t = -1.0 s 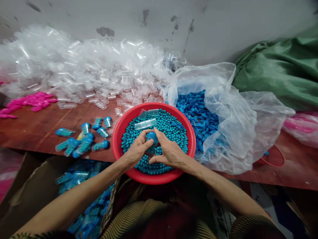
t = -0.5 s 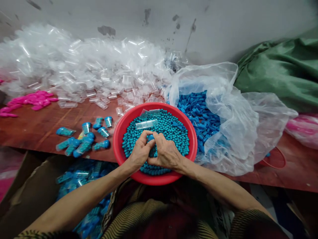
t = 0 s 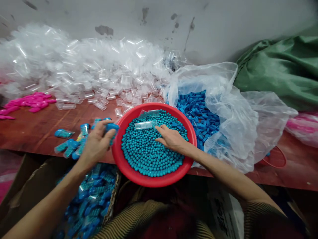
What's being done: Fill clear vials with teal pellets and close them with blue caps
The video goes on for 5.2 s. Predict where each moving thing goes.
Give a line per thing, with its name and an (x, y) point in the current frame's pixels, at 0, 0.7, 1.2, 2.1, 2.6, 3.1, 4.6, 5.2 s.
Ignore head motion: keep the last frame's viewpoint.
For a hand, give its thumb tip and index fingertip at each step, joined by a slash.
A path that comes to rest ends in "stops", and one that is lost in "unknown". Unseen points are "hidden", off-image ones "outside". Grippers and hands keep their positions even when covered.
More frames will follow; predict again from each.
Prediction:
clear vial with teal pellets and blue cap: (110, 130) (94, 136) stops
clear plastic vial: (145, 125) (152, 135) (149, 132) (154, 143) (162, 141) (158, 138) (155, 145) (155, 145)
blue plastic cap: hidden hidden hidden hidden hidden (168, 135) (157, 139) (157, 140)
left hand: (116, 130)/(115, 123) (152, 140)/(151, 135) (155, 142)/(150, 127) (159, 151)/(155, 150) (172, 138)/(169, 138) (161, 136)/(161, 136) (160, 143)/(159, 134) (160, 144)/(159, 136)
right hand: (155, 141)/(154, 128) (155, 140)/(154, 136) (150, 133)/(147, 125) (164, 144)/(159, 137) (178, 123)/(175, 124) (173, 135)/(170, 134) (162, 143)/(158, 145) (164, 139)/(160, 126)

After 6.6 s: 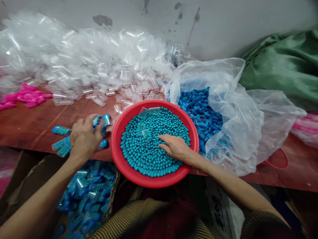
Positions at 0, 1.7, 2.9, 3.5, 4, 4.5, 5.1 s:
clear plastic vial: (95, 123) hidden (103, 118) stops
blue plastic cap: (96, 119) hidden (103, 115) stops
handful of blue caps: hidden (198, 104) (179, 114) (171, 127) (168, 123) stops
clear plastic vial: hidden hidden hidden hidden (145, 134) (152, 135) (161, 136)
left hand: (104, 124)/(101, 115) (196, 92)/(193, 97) unknown
right hand: (160, 146)/(158, 138) (210, 92)/(202, 96) (186, 112)/(183, 110) (170, 128)/(171, 114) (166, 146)/(164, 145) (172, 143)/(172, 145) (175, 145)/(169, 139)

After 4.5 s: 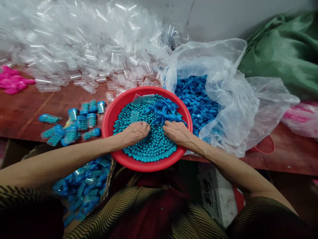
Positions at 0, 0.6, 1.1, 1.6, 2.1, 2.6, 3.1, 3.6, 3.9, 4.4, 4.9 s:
clear plastic vial: (145, 122) (154, 124) (148, 126) (144, 126) (140, 136) (159, 130) (149, 139) (142, 132) (142, 130) (147, 132) (151, 134)
blue plastic cap: hidden hidden hidden hidden hidden hidden hidden hidden (160, 117) (154, 123) (156, 128)
left hand: (145, 129)/(147, 131) (161, 122)/(161, 122) (156, 130)/(154, 128) (151, 129)/(149, 125) (143, 144)/(142, 140) (161, 134)/(158, 131) (157, 141)/(152, 141) (145, 129)/(141, 131) (144, 130)/(141, 128) (149, 131)/(147, 127) (153, 134)/(151, 131)
right hand: (165, 131)/(166, 132) (168, 132)/(163, 127) (167, 134)/(164, 129) (167, 135)/(165, 131) (167, 135)/(165, 131) (169, 132)/(164, 128) (165, 141)/(164, 141) (156, 119)/(156, 119) (158, 121)/(155, 118) (152, 127)/(147, 121) (157, 131)/(151, 127)

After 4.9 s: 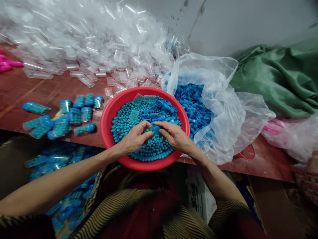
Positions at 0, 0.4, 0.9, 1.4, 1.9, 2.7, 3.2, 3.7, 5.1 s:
clear plastic vial: (151, 133) (153, 131) (151, 130) (148, 132) (148, 133) (151, 130) (141, 128) (83, 106) (83, 106)
blue plastic cap: (156, 128) (156, 125) (154, 126) (150, 128) (151, 129) (152, 126) (142, 125) (91, 106) (91, 106)
left hand: (154, 133)/(152, 131) (157, 133)/(157, 126) (155, 132)/(156, 119) (153, 130)/(152, 124) (155, 131)/(153, 125) (158, 132)/(158, 123) (141, 128)/(143, 120) (133, 118)/(127, 116) (159, 129)/(157, 128)
right hand: (159, 131)/(152, 126) (158, 125)/(155, 126) (159, 128)/(153, 127) (156, 133)/(149, 131) (159, 135)/(153, 136) (144, 145)/(152, 115) (141, 147)/(145, 118) (150, 137)/(149, 129) (157, 133)/(153, 122)

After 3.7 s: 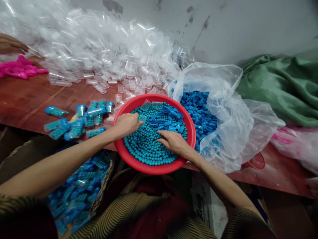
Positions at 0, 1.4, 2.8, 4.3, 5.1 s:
clear plastic vial: hidden (165, 133) (157, 131) (163, 136) (160, 135)
blue plastic cap: hidden hidden (161, 125) (164, 132) (160, 131)
left hand: (142, 122)/(136, 121) (167, 134)/(165, 133) (160, 132)/(156, 129) (165, 135)/(164, 128) (165, 133)/(163, 128)
right hand: (158, 141)/(156, 133) (165, 138)/(161, 127) (162, 128)/(159, 125) (169, 132)/(163, 129) (166, 135)/(160, 130)

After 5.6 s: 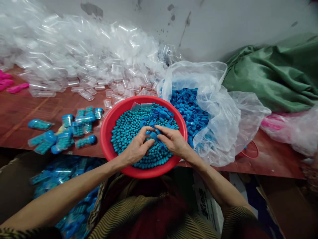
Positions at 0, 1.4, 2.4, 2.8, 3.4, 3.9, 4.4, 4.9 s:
clear plastic vial: (151, 137) (71, 118) hidden hidden hidden hidden hidden hidden
clear plastic vial: (135, 108) (135, 107) (135, 123) (136, 131) (140, 135) (133, 138) (134, 136) (144, 135)
blue plastic cap: hidden hidden hidden hidden hidden (154, 135) (148, 128) (147, 131)
left hand: (155, 139)/(154, 131) (113, 108)/(113, 104) (127, 125)/(130, 121) (137, 135)/(139, 131) (146, 133)/(142, 136) (140, 134)/(136, 136) (141, 133)/(139, 134) (149, 136)/(147, 132)
right hand: (155, 138)/(153, 125) (138, 117)/(137, 115) (134, 137)/(132, 135) (137, 130)/(134, 129) (142, 136)/(142, 131) (151, 140)/(155, 141) (147, 134)/(147, 127) (150, 134)/(145, 128)

